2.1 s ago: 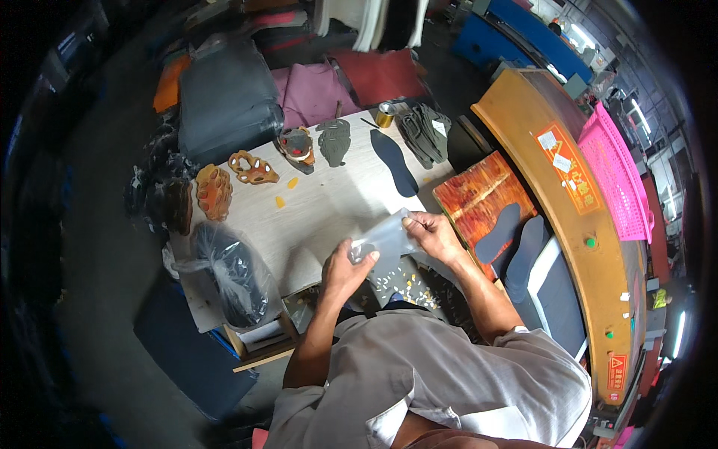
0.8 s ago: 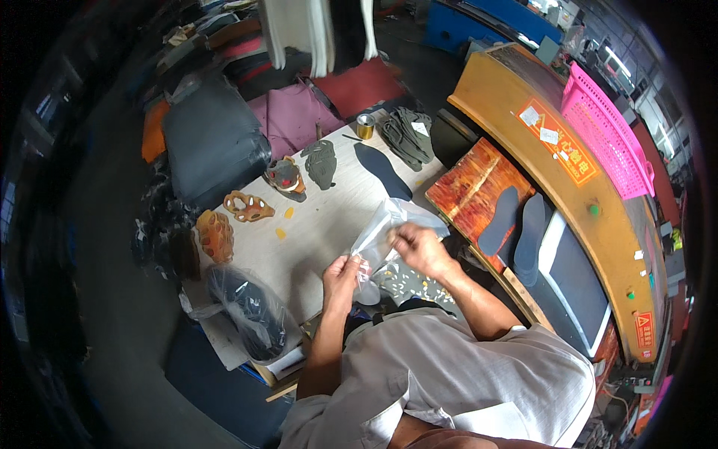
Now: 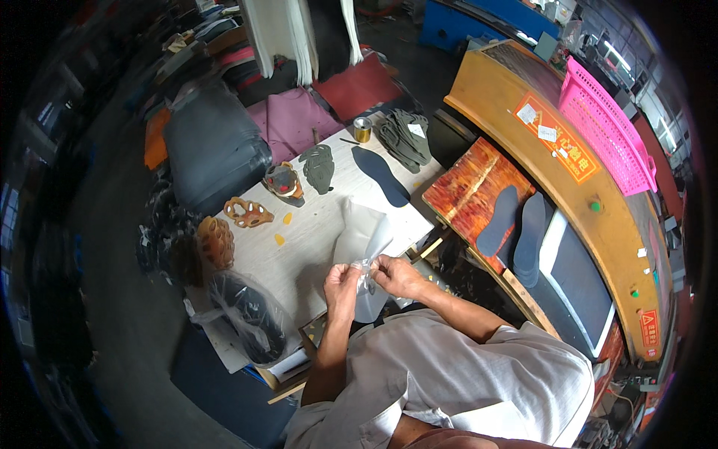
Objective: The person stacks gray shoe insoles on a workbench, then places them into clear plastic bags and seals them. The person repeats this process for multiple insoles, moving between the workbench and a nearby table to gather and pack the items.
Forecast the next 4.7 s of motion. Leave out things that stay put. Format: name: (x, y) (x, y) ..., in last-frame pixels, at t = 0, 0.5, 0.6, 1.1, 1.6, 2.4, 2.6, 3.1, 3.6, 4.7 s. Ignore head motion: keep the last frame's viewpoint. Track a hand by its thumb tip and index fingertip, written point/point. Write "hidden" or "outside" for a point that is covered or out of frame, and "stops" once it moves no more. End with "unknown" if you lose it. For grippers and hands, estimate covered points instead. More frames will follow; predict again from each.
empty clear plastic bag: (366, 256) (352, 257) (350, 260) (346, 260) (340, 258) (351, 265) (366, 258) (390, 256) (388, 255) (350, 251)
left hand: (357, 266)/(356, 269) (353, 269)/(354, 273) (353, 269)/(353, 274) (356, 273)/(357, 279) (353, 274)/(354, 274) (347, 276)/(351, 273) (364, 268)/(367, 272) (394, 277)/(390, 284) (382, 269)/(389, 267) (344, 268)/(347, 271)
right hand: (375, 271)/(378, 271) (361, 276)/(361, 275) (360, 279)/(360, 279) (361, 277)/(360, 277) (359, 281)/(359, 282) (369, 270)/(368, 271) (382, 266)/(380, 267) (413, 265)/(412, 265) (409, 282)/(412, 280) (356, 271)/(355, 272)

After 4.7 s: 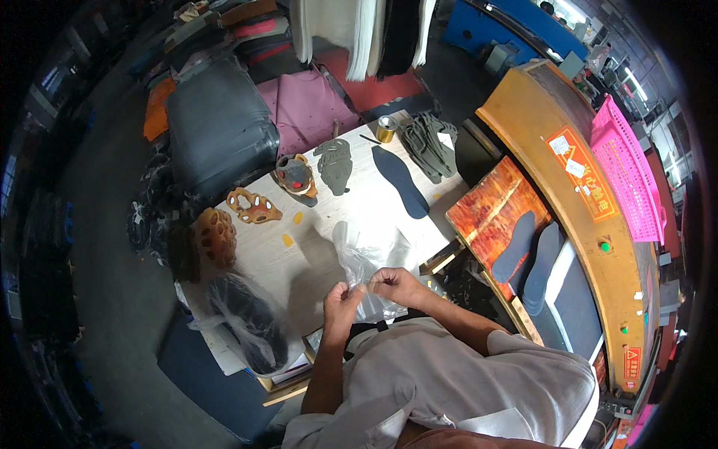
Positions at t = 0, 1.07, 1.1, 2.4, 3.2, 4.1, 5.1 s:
empty clear plastic bag: (368, 267) (366, 279) (366, 279) (356, 275) (380, 297) (442, 345) (424, 375)
left hand: (361, 286)/(364, 289) (364, 296)/(367, 294) (364, 295)/(367, 294) (365, 292)/(365, 285) (380, 314)/(381, 309) (426, 355)/(425, 349) (430, 371)/(429, 371)
right hand: (371, 288)/(370, 288) (371, 291)/(368, 292) (371, 290)/(369, 291) (387, 295)/(373, 291) (404, 289)/(402, 291) (460, 337)/(458, 339) (437, 373)/(432, 372)

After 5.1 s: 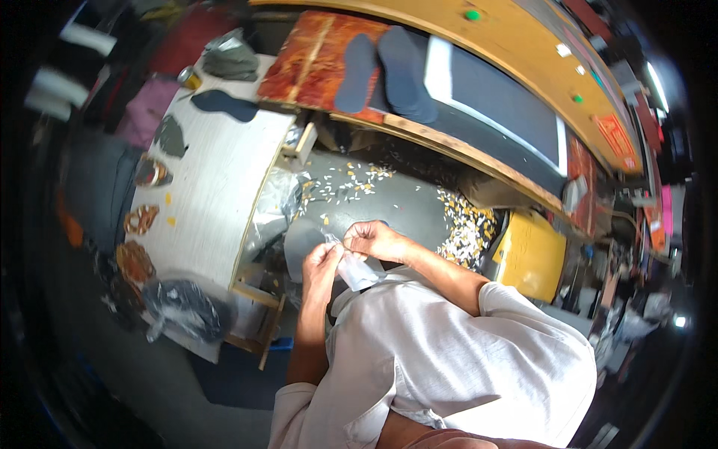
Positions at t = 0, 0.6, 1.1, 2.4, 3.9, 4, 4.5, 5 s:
empty clear plastic bag: (337, 253) (395, 226) (462, 231) (529, 239) (551, 270) (553, 269) (547, 263) (536, 264)
left hand: (340, 245)/(342, 246) (423, 245)/(421, 245) (454, 220)/(456, 222) (528, 214)/(529, 214) (552, 260)/(547, 249) (549, 264)/(546, 253) (545, 252)/(542, 252) (539, 261)/(532, 256)
right hand: (346, 242)/(344, 245) (429, 236)/(426, 239) (479, 234)/(479, 238) (541, 258)/(539, 253) (557, 281)/(557, 280) (561, 275)/(560, 275) (554, 269)/(557, 265) (536, 268)/(539, 260)

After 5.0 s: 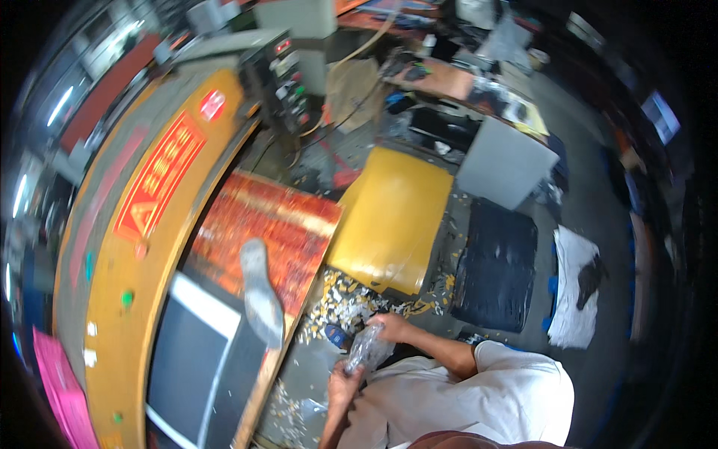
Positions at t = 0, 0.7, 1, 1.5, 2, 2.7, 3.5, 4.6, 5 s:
empty clear plastic bag: (367, 348) (330, 410) (319, 447) outside outside outside outside outside hidden
left hand: (357, 366)/(352, 365) (312, 434)/(308, 434) outside outside outside outside outside outside outside
right hand: (377, 334)/(367, 323) (329, 381)/(323, 377) (303, 426)/(296, 427) outside outside outside outside outside outside

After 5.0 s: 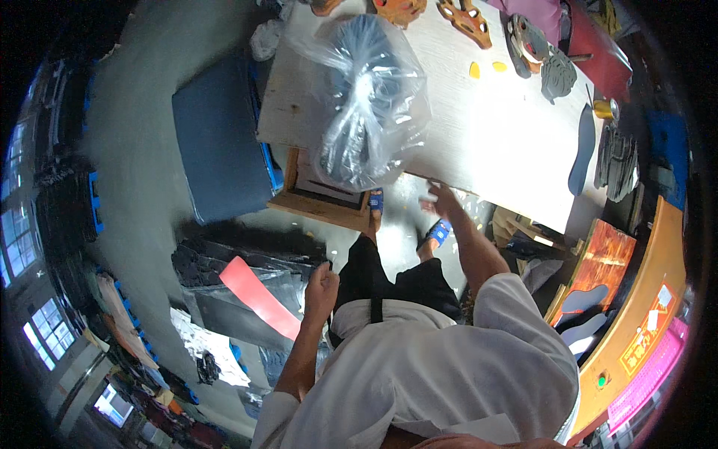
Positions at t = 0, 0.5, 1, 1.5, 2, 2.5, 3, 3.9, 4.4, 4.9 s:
clear plastic bag of gray insoles: (366, 103) (371, 93) (362, 93) (361, 87) (348, 90) (326, 83) (356, 92) (385, 113) (393, 115) (387, 109)
left hand: (336, 272)/(328, 263) (364, 117)/(349, 100) (311, 154)/(301, 150) (274, 132)/(275, 120) (291, 205)/(287, 189) (329, 279)/(313, 239) (330, 250)/(315, 212) (339, 129)/(344, 137) (353, 123)/(361, 125) (333, 71)/(361, 82)
right hand: (429, 188)/(426, 184) (430, 148)/(426, 152) (415, 39)/(406, 21) (451, 25)/(445, 17) (464, 91)/(454, 40) (440, 48)/(501, 26) (478, 82)/(460, 70) (400, 170)/(405, 167) (410, 84)/(404, 82) (405, 77)/(400, 72)

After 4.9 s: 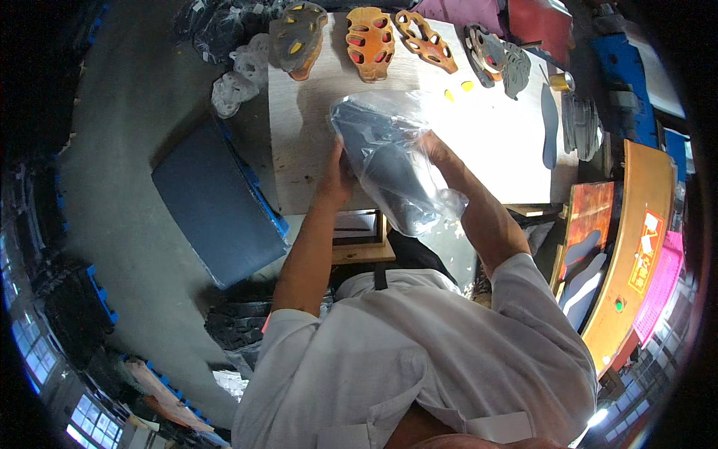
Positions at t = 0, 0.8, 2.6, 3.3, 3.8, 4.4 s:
left hand: (334, 137)/(355, 135) (418, 188)/(412, 183) (371, 161)/(353, 147) (393, 237)/(393, 240) (385, 244)/(386, 242) (473, 329)/(469, 328)
right hand: (397, 126)/(390, 121) (414, 136)/(408, 127) (439, 156)/(436, 142) (474, 237)/(470, 224) (468, 298)/(462, 292) (463, 326)/(461, 320)

